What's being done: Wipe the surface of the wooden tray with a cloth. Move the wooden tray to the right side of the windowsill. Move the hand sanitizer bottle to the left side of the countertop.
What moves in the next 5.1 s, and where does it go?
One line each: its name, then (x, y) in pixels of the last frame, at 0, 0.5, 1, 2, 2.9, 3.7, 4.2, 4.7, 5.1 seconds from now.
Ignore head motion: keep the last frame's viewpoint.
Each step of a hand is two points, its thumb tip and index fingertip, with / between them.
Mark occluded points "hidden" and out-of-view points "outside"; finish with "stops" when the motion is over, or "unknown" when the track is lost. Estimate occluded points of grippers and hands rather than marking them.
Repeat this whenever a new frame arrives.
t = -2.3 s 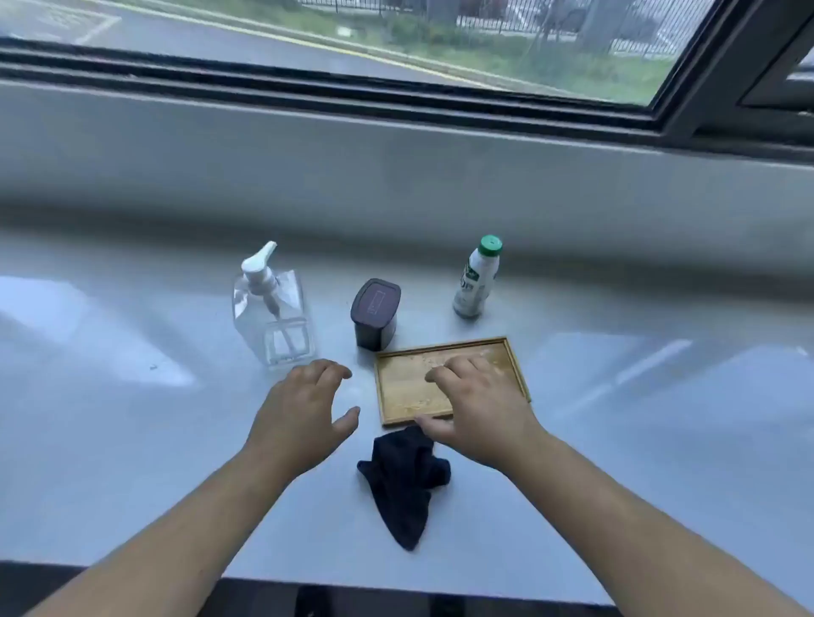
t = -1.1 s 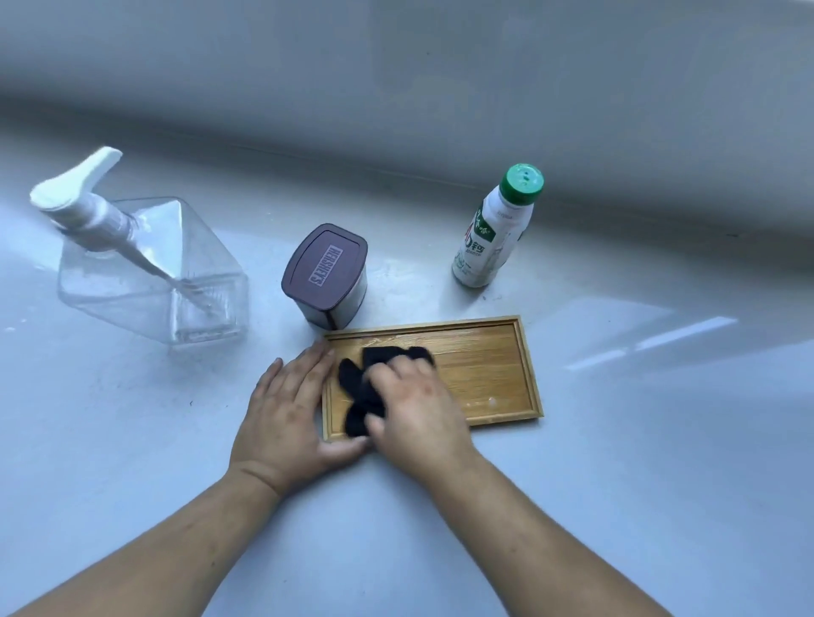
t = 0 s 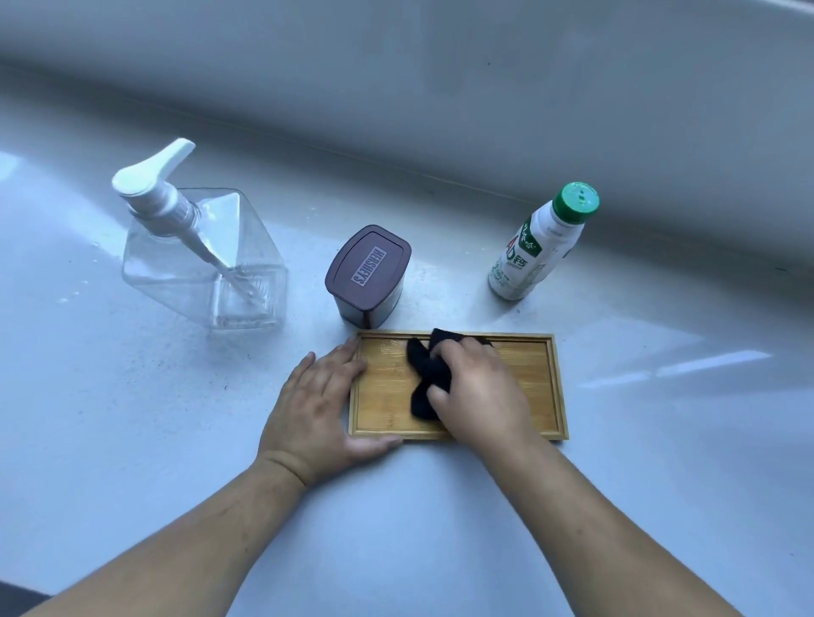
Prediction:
dark navy cloth: (439, 369) (405, 381) (371, 355) (366, 471) stops
wooden tray: (455, 385) (457, 384) (460, 384) (458, 384) (627, 358) (726, 295) (731, 287) stops
left hand: (400, 442)/(363, 365) (390, 435)/(360, 372) (389, 433)/(354, 345) (340, 379)/(346, 365) (634, 356)/(609, 337) (750, 299)/(707, 275) (582, 367)/(564, 346) outside (18, 376)/outside
right hand: (440, 389)/(439, 360) (409, 422)/(407, 388) (368, 373)/(370, 345) (443, 434)/(462, 404) outside/(798, 350) outside (710, 373)/(715, 336) (246, 431)/(294, 333) (231, 365)/(257, 301)

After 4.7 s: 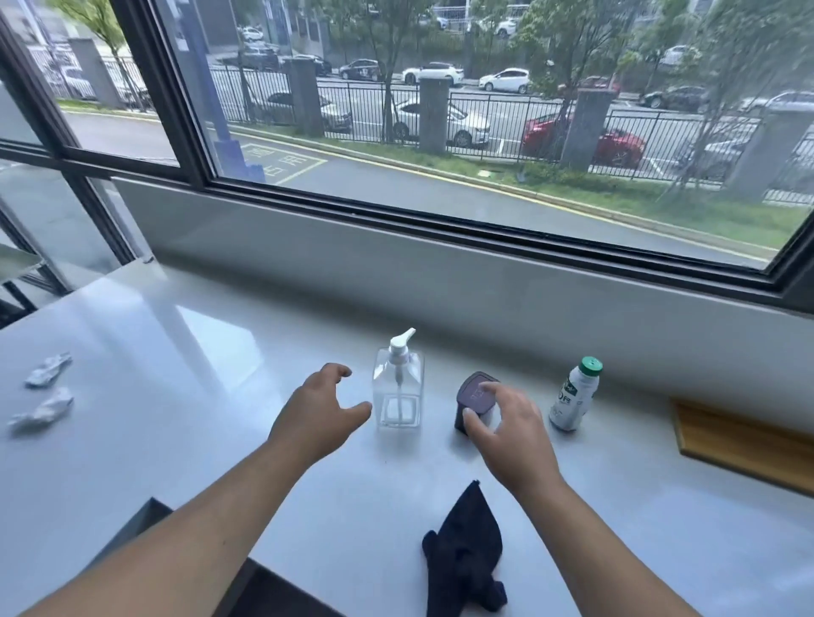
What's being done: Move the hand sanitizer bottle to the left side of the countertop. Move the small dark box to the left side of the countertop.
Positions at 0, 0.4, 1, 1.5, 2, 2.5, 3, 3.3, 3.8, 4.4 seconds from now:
clear pump sanitizer bottle: (398, 385) (398, 385) (399, 384) (216, 372) outside outside outside outside outside outside
left hand: (367, 402)/(348, 372) (368, 404)/(347, 366) (404, 392)/(394, 339) (207, 388)/(177, 328) outside outside outside outside outside (81, 535)/(121, 450)
right hand: (470, 413)/(481, 388) (434, 416)/(441, 393) (398, 405)/(414, 385) (208, 401)/(233, 365) outside outside outside outside outside outside/(269, 574)

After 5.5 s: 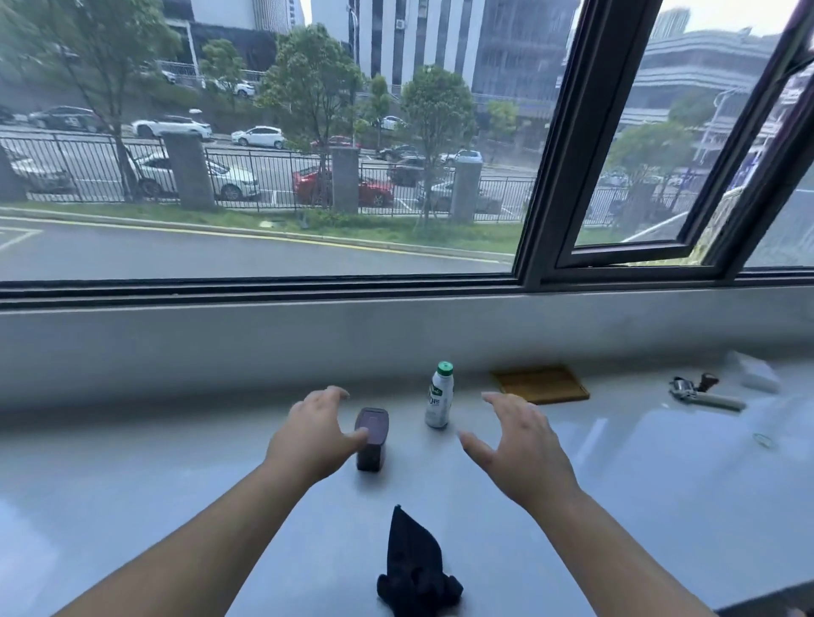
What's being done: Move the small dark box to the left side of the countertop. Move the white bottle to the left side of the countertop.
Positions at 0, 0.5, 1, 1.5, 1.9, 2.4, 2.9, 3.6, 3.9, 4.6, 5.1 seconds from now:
small dark box with purple lid: (371, 439) (371, 439) (372, 432) (335, 431) (63, 592) hidden hidden outside outside stops
left hand: (362, 425)/(344, 390) (330, 413)/(317, 385) (390, 424)/(352, 401) (345, 427)/(327, 404) outside/(15, 559) unknown
right hand: (464, 432)/(486, 396) (404, 409)/(416, 388) (386, 410)/(390, 404) (347, 408)/(348, 415) (68, 576)/(80, 590) unknown

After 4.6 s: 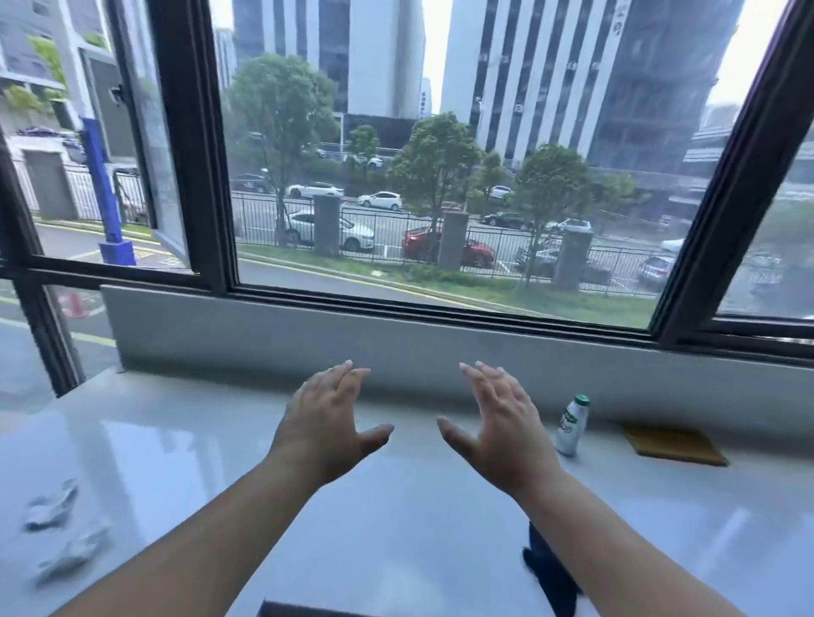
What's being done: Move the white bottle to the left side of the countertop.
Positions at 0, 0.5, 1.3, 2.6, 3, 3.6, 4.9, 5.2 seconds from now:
white bottle with green cap: (572, 425) (572, 425) (572, 425) (572, 416) (511, 391) (259, 529) (27, 565) (6, 570)
left hand: (391, 420)/(365, 362) (605, 425)/(572, 375) (621, 394)/(603, 362) (588, 416)/(573, 408) (532, 391)/(516, 383) (300, 525)/(261, 509) (53, 551)/(24, 554) (8, 528)/outside
right hand: (441, 419)/(463, 366) (656, 428)/(665, 394) (680, 394)/(705, 367) (577, 430)/(576, 421) (518, 403)/(516, 402) (276, 559)/(272, 538) (45, 579)/(52, 578) (48, 536)/(54, 517)

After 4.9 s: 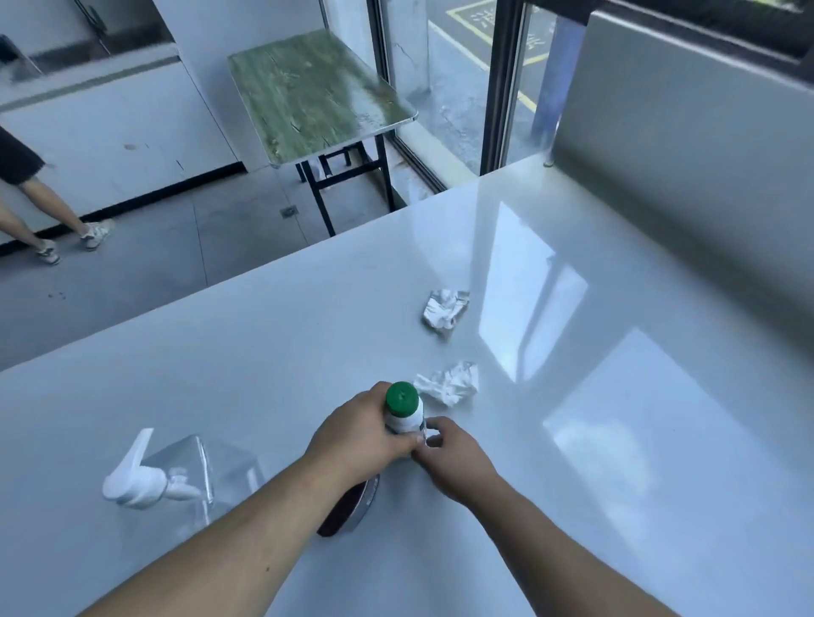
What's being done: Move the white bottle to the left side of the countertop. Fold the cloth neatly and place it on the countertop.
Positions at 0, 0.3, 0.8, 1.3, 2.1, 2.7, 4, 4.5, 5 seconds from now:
white bottle with green cap: (404, 413) (387, 425) (387, 425) hidden hidden hidden hidden hidden hidden
left hand: (425, 435)/(405, 404) (396, 413)/(359, 340) outside unknown
right hand: (412, 440)/(418, 426) (426, 421)/(439, 382) outside unknown

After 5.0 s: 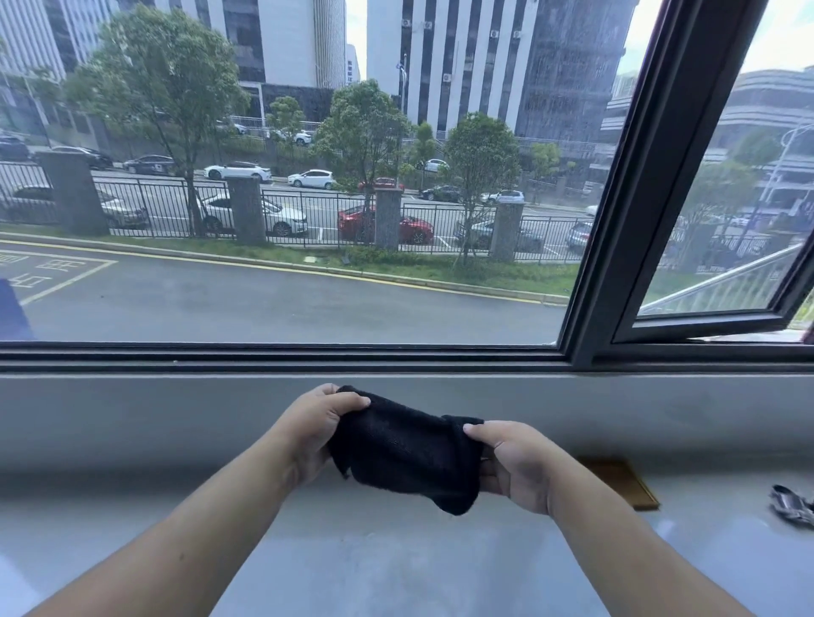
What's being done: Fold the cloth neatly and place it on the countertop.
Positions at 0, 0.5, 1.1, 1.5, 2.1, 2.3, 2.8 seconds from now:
dark navy cloth: (407, 448) (406, 427) (411, 444) (419, 445) (417, 447) (414, 455) (433, 457)
left hand: (368, 406)/(358, 400) (338, 411)/(335, 381) (388, 448)/(403, 444) (373, 427)/(377, 415) (340, 409)/(331, 418) (373, 406)/(362, 414) (375, 430)/(375, 403)
right hand: (466, 430)/(447, 437) (485, 406)/(476, 392) (478, 383)/(466, 355) (480, 393)/(462, 373) (497, 399)/(497, 411) (464, 412)/(458, 420) (433, 433)/(416, 406)

